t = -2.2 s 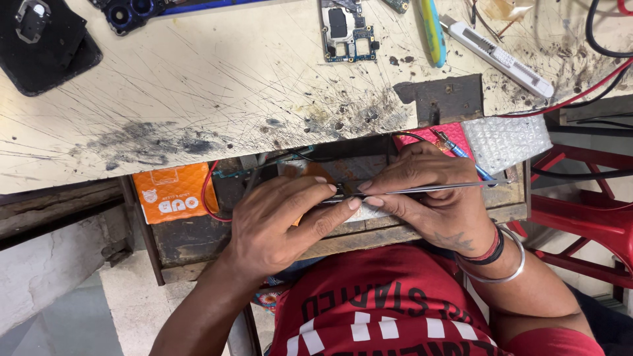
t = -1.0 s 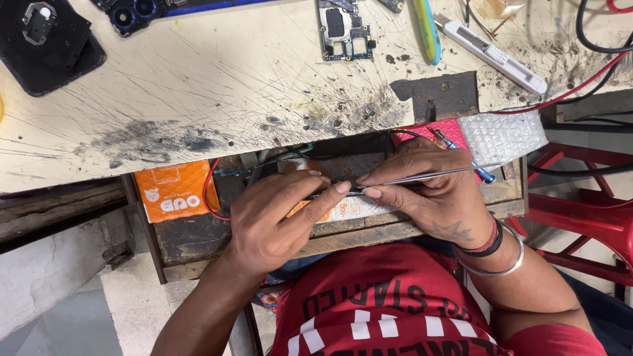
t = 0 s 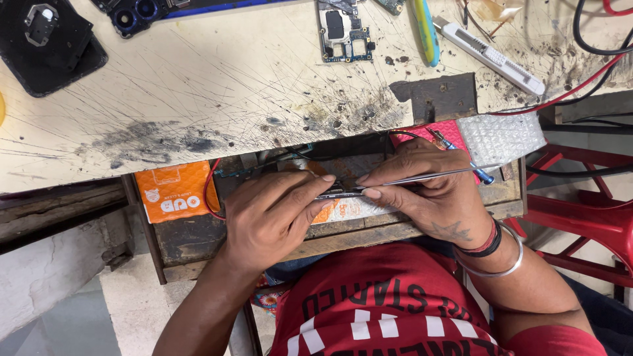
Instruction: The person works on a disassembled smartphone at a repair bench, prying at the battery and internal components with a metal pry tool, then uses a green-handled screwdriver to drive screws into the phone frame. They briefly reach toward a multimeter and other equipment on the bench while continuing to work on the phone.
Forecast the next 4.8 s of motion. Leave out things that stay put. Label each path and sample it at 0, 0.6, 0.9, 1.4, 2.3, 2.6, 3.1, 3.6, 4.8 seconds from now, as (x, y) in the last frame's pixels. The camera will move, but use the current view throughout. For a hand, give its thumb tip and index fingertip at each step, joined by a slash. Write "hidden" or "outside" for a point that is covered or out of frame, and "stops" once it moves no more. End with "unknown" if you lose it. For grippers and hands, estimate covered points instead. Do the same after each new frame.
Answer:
opened smartphone: (341, 193) (353, 194) (372, 189) (363, 200) (339, 192) (335, 144) (341, 144) (350, 152) (360, 156)
white and yellow phone battery: hidden hidden (378, 186) (373, 198) (365, 208) (350, 166) (349, 166) (353, 170) (359, 174)
metal tweezers pry tool: (423, 178) (438, 168) (542, 198) (447, 162) (438, 151) stops
left hand: (329, 203)/(328, 180) (321, 199)/(329, 182) (319, 198)/(329, 183) (319, 205)/(328, 202) (282, 202)/(268, 145) (281, 158)/(370, 151) (285, 142)/(388, 154) (307, 146)/(364, 136) (318, 149)/(371, 140)
right hand: (368, 195)/(369, 182) (391, 187)/(382, 179) (459, 187)/(456, 182) (462, 181)/(467, 165) (414, 216)/(388, 195) (385, 206)/(376, 178) (418, 169)/(427, 160) (399, 153)/(392, 132) (401, 157)/(398, 134)

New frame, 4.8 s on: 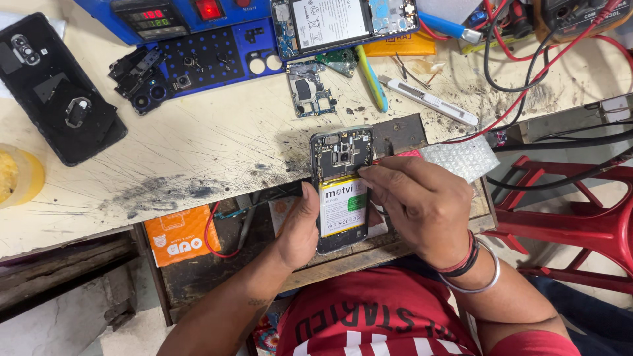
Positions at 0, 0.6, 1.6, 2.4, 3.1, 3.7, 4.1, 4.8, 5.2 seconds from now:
opened smartphone: (342, 190) (346, 192) (333, 183) (322, 206) (324, 205) (325, 205) (326, 203) stops
metal tweezers pry tool: (408, 179) (408, 179) (408, 179) (408, 179) (408, 179) (408, 179) (409, 178) (414, 185) (456, 214)
left hand: (304, 187)/(351, 175) (311, 192)/(359, 185) (312, 233)/(368, 209) (325, 263)/(318, 152) (362, 235)/(338, 159) (353, 235)/(321, 148) (348, 235)/(319, 148) (348, 243)/(335, 145) (348, 244)/(335, 149)
right hand: (373, 187)/(366, 168) (372, 183)/(373, 173) (343, 229)/(352, 223) (343, 243)/(356, 231) (363, 239)/(366, 235) (387, 242)/(396, 229) (439, 199)/(444, 182) (440, 200)/(449, 195) (454, 217)/(474, 214)

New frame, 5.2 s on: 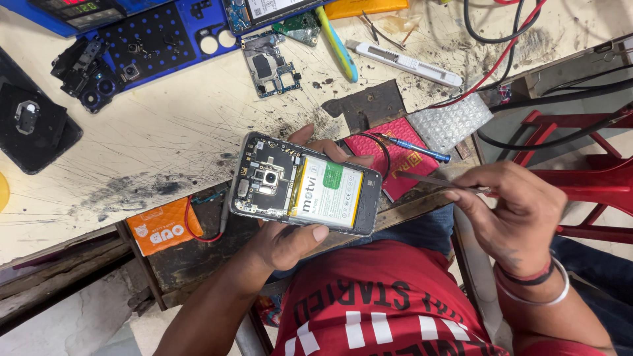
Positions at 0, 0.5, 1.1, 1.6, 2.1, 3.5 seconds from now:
opened smartphone: (306, 185) (307, 185) (312, 187) (300, 185) (299, 185) (294, 176)
metal tweezers pry tool: (447, 184) (475, 207) (430, 226) (415, 254) (411, 250) (390, 244)
left hand: (326, 228)/(309, 128) (326, 227)/(314, 125) (328, 232)/(336, 143) (309, 226)/(324, 142) (310, 226)/(317, 135) (324, 213)/(311, 126)
right hand: (446, 187)/(467, 183) (461, 216)/(470, 206) (406, 245)/(417, 222) (406, 275)/(414, 250) (414, 276)/(418, 254) (360, 237)/(368, 191)

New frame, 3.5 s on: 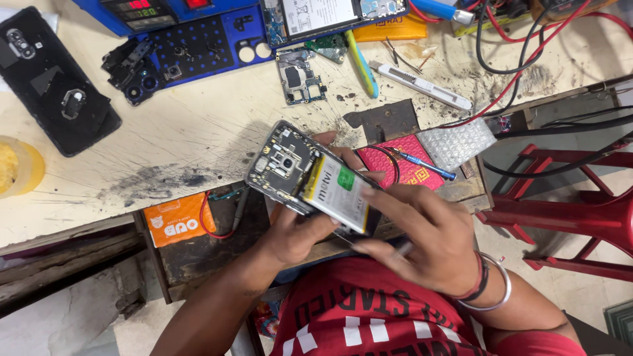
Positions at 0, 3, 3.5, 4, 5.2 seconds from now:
opened smartphone: (313, 180) (323, 193) (325, 194) (326, 197) (320, 195)
metal tweezers pry tool: (398, 251) hidden (468, 221) (504, 231) (371, 238)
left hand: (339, 216)/(331, 135) (316, 206)/(354, 139) (329, 204)/(358, 159) (318, 211)/(354, 145) (267, 193)/(345, 152)

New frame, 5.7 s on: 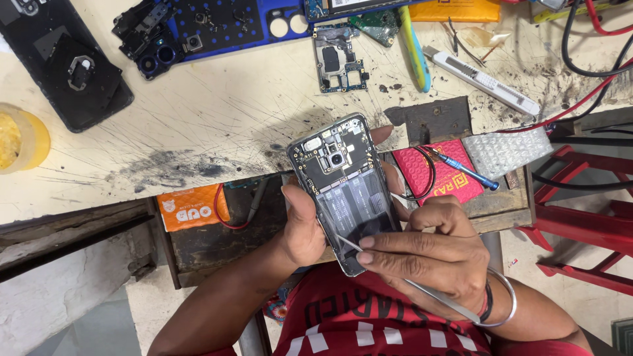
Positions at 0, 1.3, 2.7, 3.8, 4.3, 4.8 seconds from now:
opened smartphone: (345, 195) (345, 189) (349, 188) (356, 189) (358, 191) (359, 194)
metal tweezers pry tool: (405, 280) (416, 238) (439, 195) (427, 194) stops
left hand: (279, 192)/(378, 138) (331, 223)/(357, 125) (360, 193)/(373, 157) (370, 191)/(382, 169) (373, 192)/(386, 172) (373, 195)/(389, 176)
right hand: (371, 265)/(364, 254) (390, 204)/(388, 195) (442, 206)/(452, 194) outside outside outside

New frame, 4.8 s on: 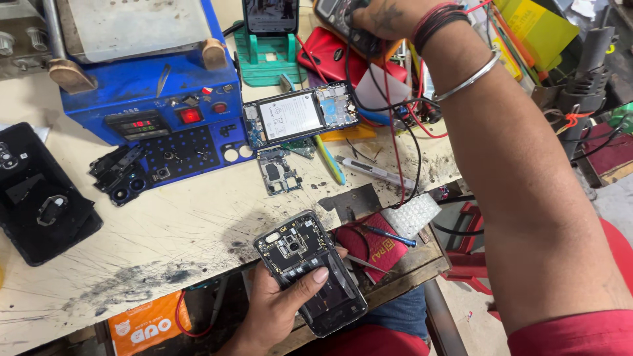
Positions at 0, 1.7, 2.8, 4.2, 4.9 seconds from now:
green electric screwdriver: (442, 23) (442, 23) (442, 23) (442, 23) (463, 28)
left hand: (322, 272)/(332, 253) (332, 280)/(332, 253) (331, 277)/(327, 245) (329, 280)/(330, 249) (325, 266)/(332, 250)
right hand: (356, 18)/(361, 11) outside outside outside (440, 54)/(463, 35)

